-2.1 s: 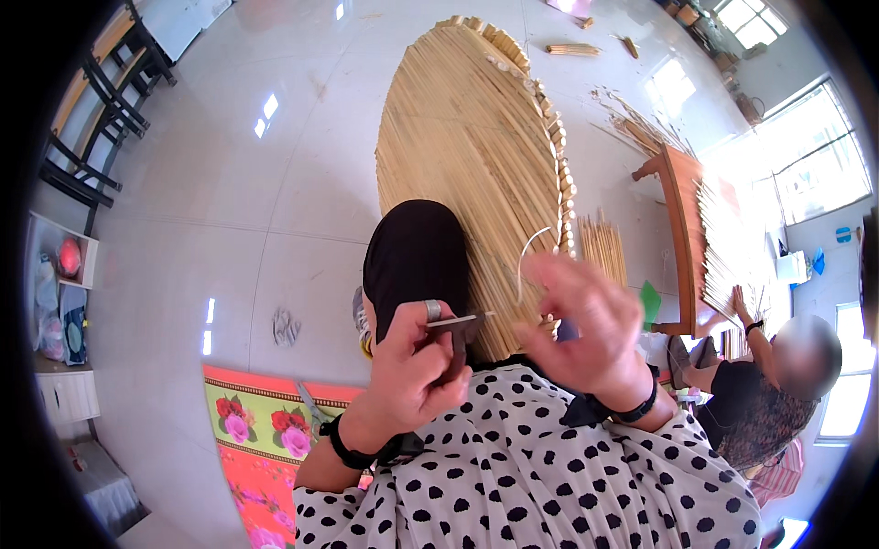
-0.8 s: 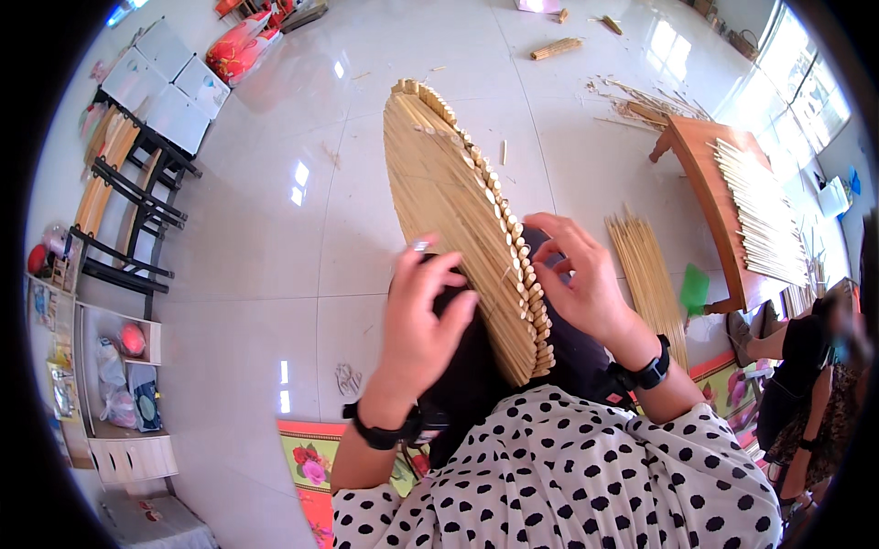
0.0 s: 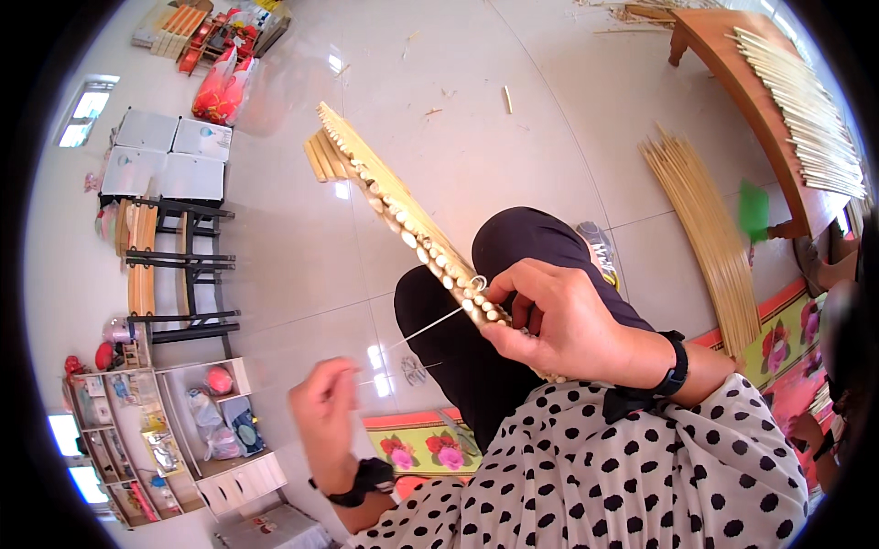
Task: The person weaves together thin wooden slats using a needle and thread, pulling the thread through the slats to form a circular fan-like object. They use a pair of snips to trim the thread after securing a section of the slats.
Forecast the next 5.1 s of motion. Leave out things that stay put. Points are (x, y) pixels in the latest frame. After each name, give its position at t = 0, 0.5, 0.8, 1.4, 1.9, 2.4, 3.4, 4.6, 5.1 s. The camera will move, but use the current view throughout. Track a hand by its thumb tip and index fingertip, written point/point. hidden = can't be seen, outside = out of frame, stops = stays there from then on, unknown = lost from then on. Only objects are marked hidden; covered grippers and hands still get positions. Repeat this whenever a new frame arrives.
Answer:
round panel of wooden slats: (419, 233) (404, 241) (402, 236) (402, 230) (398, 239) (397, 240) (372, 254) (430, 231) (438, 236)
needle with white thread: (412, 338) (429, 358) (437, 337) (274, 423) (433, 349) (428, 363) (404, 415) (496, 340) (485, 330)
left hand: (348, 369)/(356, 365) (330, 383)/(325, 368) (450, 343)/(443, 331) (220, 419)/(222, 425) (453, 350)/(436, 327) (414, 371)/(423, 376) (399, 407)/(400, 416) (486, 345)/(499, 352) (466, 306)/(484, 311)
right hand: (491, 331)/(502, 299) (481, 347)/(485, 306) (482, 352)/(493, 308) (481, 362)/(487, 311) (482, 359)/(486, 310) (482, 357)/(484, 311) (456, 402)/(464, 361) (513, 273)/(541, 279) (538, 319)/(551, 316)

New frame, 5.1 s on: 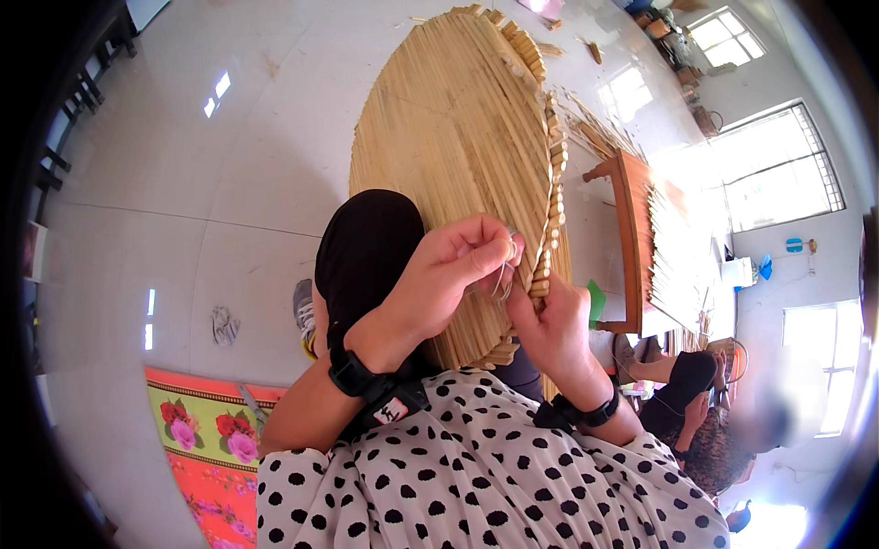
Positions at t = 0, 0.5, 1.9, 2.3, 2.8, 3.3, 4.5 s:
round panel of wooden slats: (464, 172) (466, 172) (456, 130) (459, 155) (459, 169) (461, 170) (505, 147)
needle with white thread: (504, 270) (499, 265) (514, 155) (393, 210) (354, 257) (362, 251) (390, 290)
left hand: (507, 239)/(504, 254) (494, 238)/(504, 247) (509, 149)/(508, 157) (312, 175)/(316, 188) (256, 251)/(247, 231) (359, 299)/(361, 287) (384, 286)/(380, 279)
right hand: (512, 286)/(521, 289) (512, 275)/(527, 277) (519, 194)/(540, 197) (507, 195)/(539, 205) (506, 199)/(535, 192) (513, 194)/(538, 188) (419, 331)/(413, 256)

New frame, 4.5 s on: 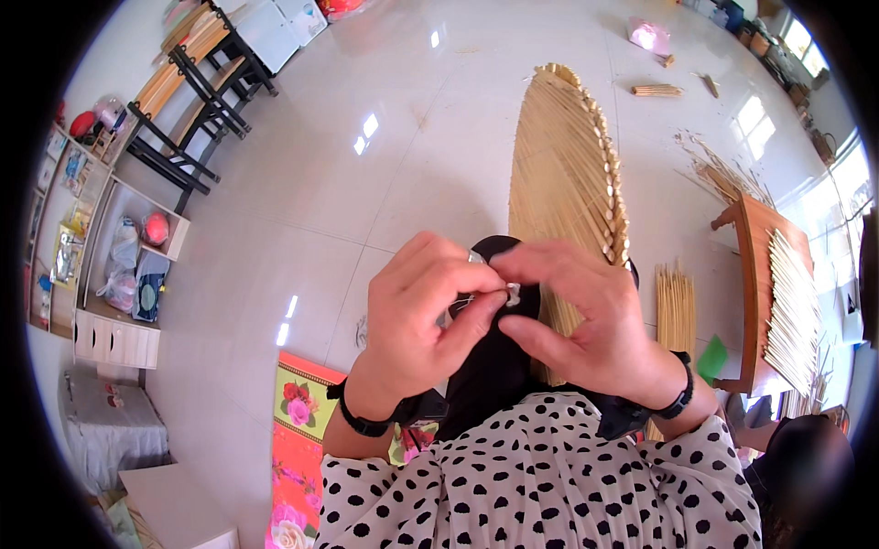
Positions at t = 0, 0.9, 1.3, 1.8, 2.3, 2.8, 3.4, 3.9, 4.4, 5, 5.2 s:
round panel of wooden slats: (566, 206) (566, 206) (567, 206) (561, 180) (556, 166) stops
needle with white thread: (494, 292) (461, 282) (331, 243) (550, 204) (592, 216) (596, 218) (596, 219) (595, 220) (591, 222) (554, 236) (540, 238)
left hand: (494, 292)/(488, 284) (449, 279)/(449, 275) (262, 218)/(270, 211) (526, 210)/(530, 200) (565, 235)/(575, 219) (568, 236)/(577, 221) (566, 236)/(575, 222) (566, 241)/(572, 226) (560, 232)/(570, 219) (532, 240)/(540, 230) (520, 240)/(530, 227)
right hand: (510, 322)/(506, 271) (620, 272)/(624, 249) (613, 224)/(632, 212) (617, 229)/(631, 231) (625, 233)/(637, 238) (623, 235)/(635, 240) (624, 237)/(635, 243) (622, 238)/(633, 241) (619, 240)/(629, 244) (580, 244)/(594, 239) (565, 248)/(584, 235)

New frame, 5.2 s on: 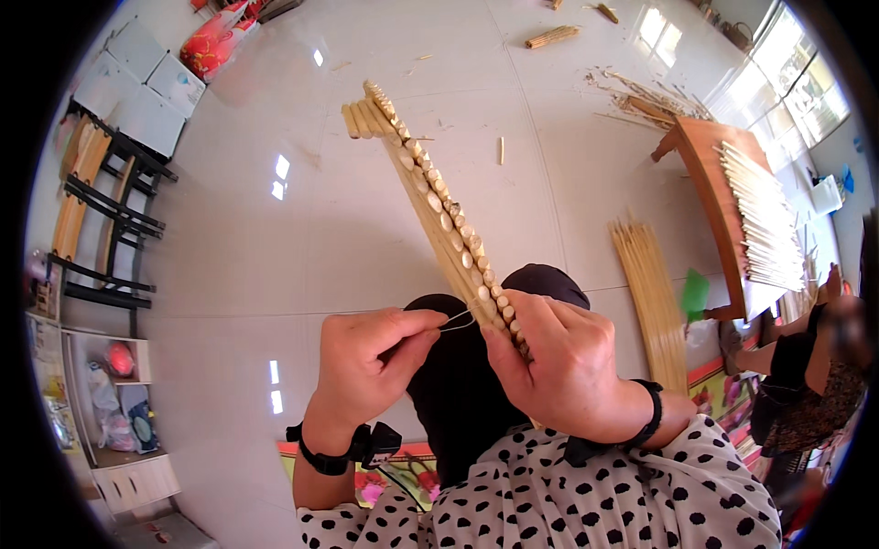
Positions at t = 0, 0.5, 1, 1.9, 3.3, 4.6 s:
round panel of wooden slats: (446, 240) (435, 231) (430, 231) (427, 235) (428, 238) (428, 228)
needle with white thread: (456, 321) (406, 347) (412, 347) (426, 331) (426, 329) (453, 298)
left hand: (433, 331)/(438, 317) (390, 352)/(393, 340) (392, 352)/(399, 341) (406, 338)/(412, 326) (421, 330)/(416, 323) (346, 290)/(315, 221)
right hand: (490, 329)/(508, 306) (475, 400)/(484, 317) (483, 398)/(483, 307) (492, 385)/(483, 309) (497, 381)/(484, 308) (469, 358)/(467, 290)

